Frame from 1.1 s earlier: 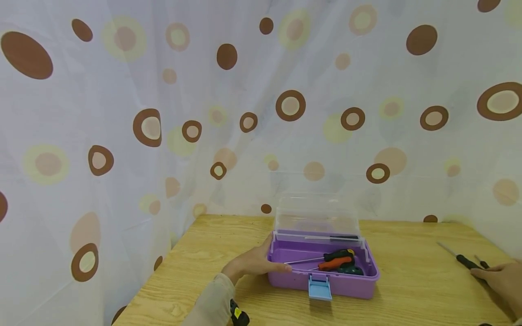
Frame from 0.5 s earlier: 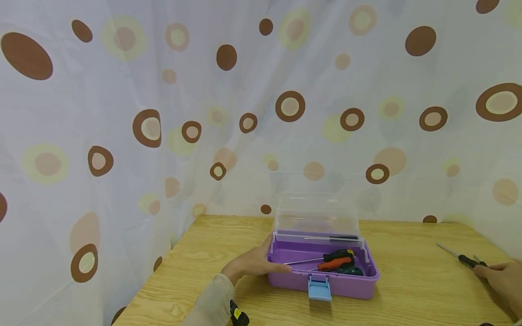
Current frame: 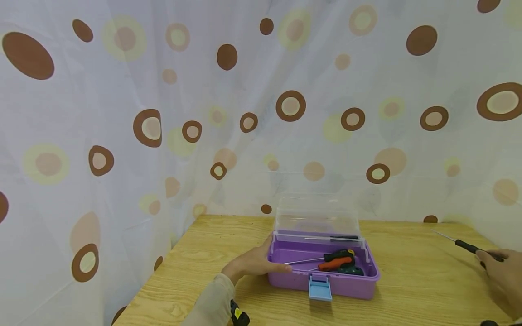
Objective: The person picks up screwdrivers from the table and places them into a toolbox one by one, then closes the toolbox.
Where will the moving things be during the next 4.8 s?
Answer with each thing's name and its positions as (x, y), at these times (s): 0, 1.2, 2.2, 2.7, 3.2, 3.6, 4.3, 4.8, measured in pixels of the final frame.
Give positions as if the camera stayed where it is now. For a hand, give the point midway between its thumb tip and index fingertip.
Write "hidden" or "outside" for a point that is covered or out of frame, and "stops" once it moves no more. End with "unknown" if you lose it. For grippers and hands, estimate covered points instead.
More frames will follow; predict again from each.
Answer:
black-handled screwdriver: (467, 245) (433, 225) (397, 217) (380, 216) (360, 219) (344, 220) (325, 223) (325, 223)
right hand: (483, 249) (449, 226) (411, 215) (395, 214) (374, 217) (357, 217) (350, 211) (360, 215)

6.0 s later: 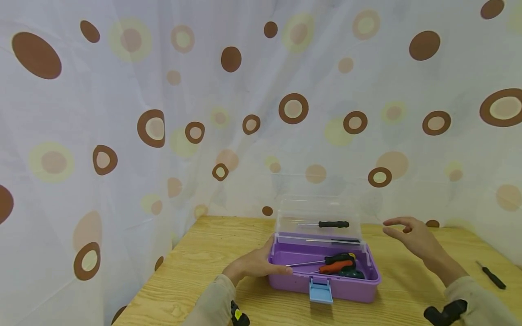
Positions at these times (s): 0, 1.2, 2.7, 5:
right hand: (385, 224) (420, 229) (477, 253) unknown

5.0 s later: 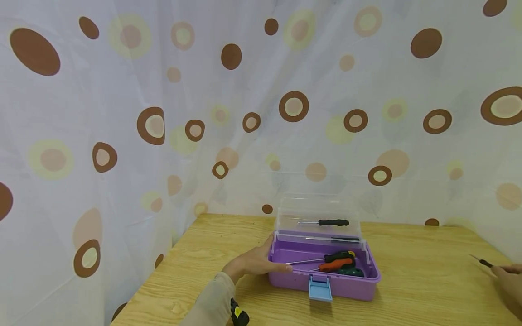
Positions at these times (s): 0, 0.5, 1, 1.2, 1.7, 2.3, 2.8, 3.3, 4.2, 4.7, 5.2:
small black screwdriver: hidden hidden (454, 241) (446, 239) (428, 232) (395, 229) (373, 228) (354, 229) (337, 232) stops

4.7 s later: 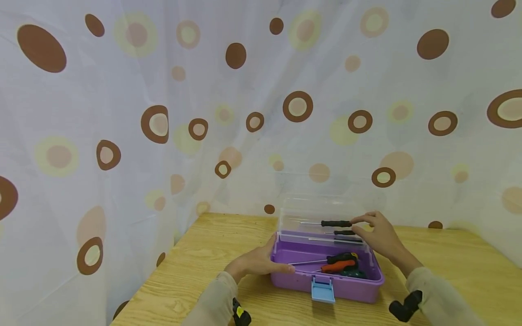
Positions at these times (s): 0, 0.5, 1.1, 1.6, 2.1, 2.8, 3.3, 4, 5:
left hand: (290, 243) (291, 243) (282, 224) (290, 214) (291, 211) (285, 210) stops
right hand: (353, 223) (364, 218) (372, 223) (368, 223) (360, 221) (366, 216) (368, 215) stops

